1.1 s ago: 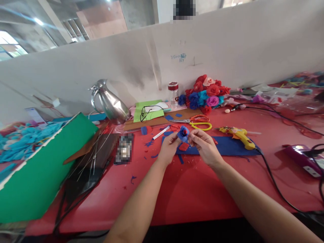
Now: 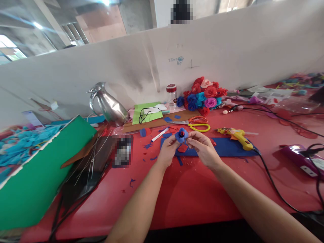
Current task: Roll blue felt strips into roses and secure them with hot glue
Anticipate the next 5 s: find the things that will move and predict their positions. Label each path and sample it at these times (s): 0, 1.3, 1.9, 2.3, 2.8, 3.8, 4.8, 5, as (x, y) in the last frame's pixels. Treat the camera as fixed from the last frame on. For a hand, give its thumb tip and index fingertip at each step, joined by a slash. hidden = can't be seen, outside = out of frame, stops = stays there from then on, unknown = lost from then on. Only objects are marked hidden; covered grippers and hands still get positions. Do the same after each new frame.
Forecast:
blue felt rose: (182, 136) (178, 130) (173, 130) (170, 130) (170, 130) (174, 132) (163, 135) (157, 134)
small blue felt petal: (143, 133) (143, 133) (143, 133) (143, 133) (148, 130) (193, 145) hidden hidden
left hand: (184, 139)/(184, 139) (180, 137)/(178, 143) unknown
right hand: (187, 139)/(188, 139) (212, 127)/(213, 128) (190, 140)/(188, 139) (148, 133)/(141, 129) (145, 129)/(145, 125) (188, 143)/(190, 141) (180, 158)/(181, 156) (194, 129)/(194, 130)

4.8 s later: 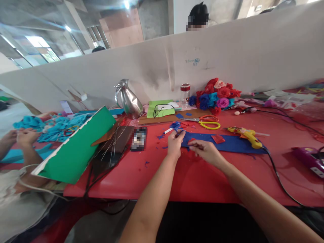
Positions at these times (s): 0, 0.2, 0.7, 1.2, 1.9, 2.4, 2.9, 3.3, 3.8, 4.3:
blue felt rose: (176, 126) (170, 126) (177, 127) (175, 128) (179, 127) (180, 128) (180, 130) (179, 131) (166, 126) (180, 128)
small blue felt petal: hidden hidden (182, 133) (203, 124) (193, 129) (187, 134) (193, 140) (196, 139) hidden hidden
left hand: (187, 130)/(183, 133) (179, 128)/(177, 132) (186, 132)/(183, 132) (183, 129)/(181, 133) (189, 130)/(187, 136) (191, 133)/(186, 135) unknown
right hand: (190, 148)/(191, 147) (205, 123)/(205, 125) (183, 133)/(182, 129) (202, 123)/(203, 127) (194, 129)/(195, 131) (188, 132)/(190, 133) (185, 144)/(182, 137) (192, 142)/(187, 143) (205, 123)/(204, 129) (206, 125)/(207, 128)

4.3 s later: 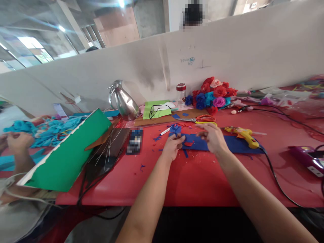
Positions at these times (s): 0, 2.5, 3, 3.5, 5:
blue felt rose: (176, 130) (182, 132) (182, 132) (182, 132) (177, 130)
yellow hot glue gun: (246, 135) (243, 134) (245, 130) (247, 139) (235, 139)
left hand: (187, 136)/(179, 137) (189, 139)/(187, 139) (189, 140)/(187, 139) (187, 142)/(186, 142) (185, 137)/(180, 139)
right hand: (202, 126)/(203, 129) (243, 139)/(250, 141) (240, 138)/(239, 133) (229, 141)/(233, 140) (217, 141)/(226, 141)

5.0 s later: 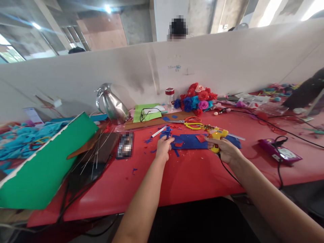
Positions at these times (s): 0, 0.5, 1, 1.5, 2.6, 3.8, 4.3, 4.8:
blue felt rose: (168, 132) (172, 132) (166, 131) (179, 135) stops
yellow hot glue gun: (217, 135) (197, 139) (199, 137) (194, 138) (221, 144) (220, 148) (212, 150) (205, 152)
left hand: (175, 138)/(171, 140) (180, 138)/(175, 140) (176, 135)/(174, 139) (187, 144)/(183, 144) (182, 145)/(180, 145) (180, 148)/(179, 146) stops
right hand: (203, 139)/(211, 139) (183, 142)/(191, 141) (185, 141)/(192, 141) (182, 149)/(186, 143) (208, 149)/(211, 148) (209, 151)/(210, 155) (202, 154)/(205, 164) (195, 160)/(206, 167)

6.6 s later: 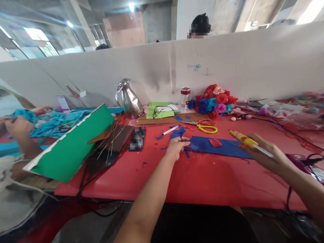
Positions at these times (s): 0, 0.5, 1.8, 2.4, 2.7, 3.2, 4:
blue felt rose: (181, 132) (185, 132) (188, 121) (187, 128) (187, 128) (183, 127) (190, 128)
small blue felt petal: hidden hidden (202, 122) (208, 119) (202, 122) (200, 123) (197, 126)
left hand: (191, 144)/(189, 141) (192, 144)/(190, 141) (188, 127)/(188, 130) (190, 133)/(188, 134) (187, 132)/(186, 132) (184, 132)/(184, 131) (190, 133)/(189, 134)

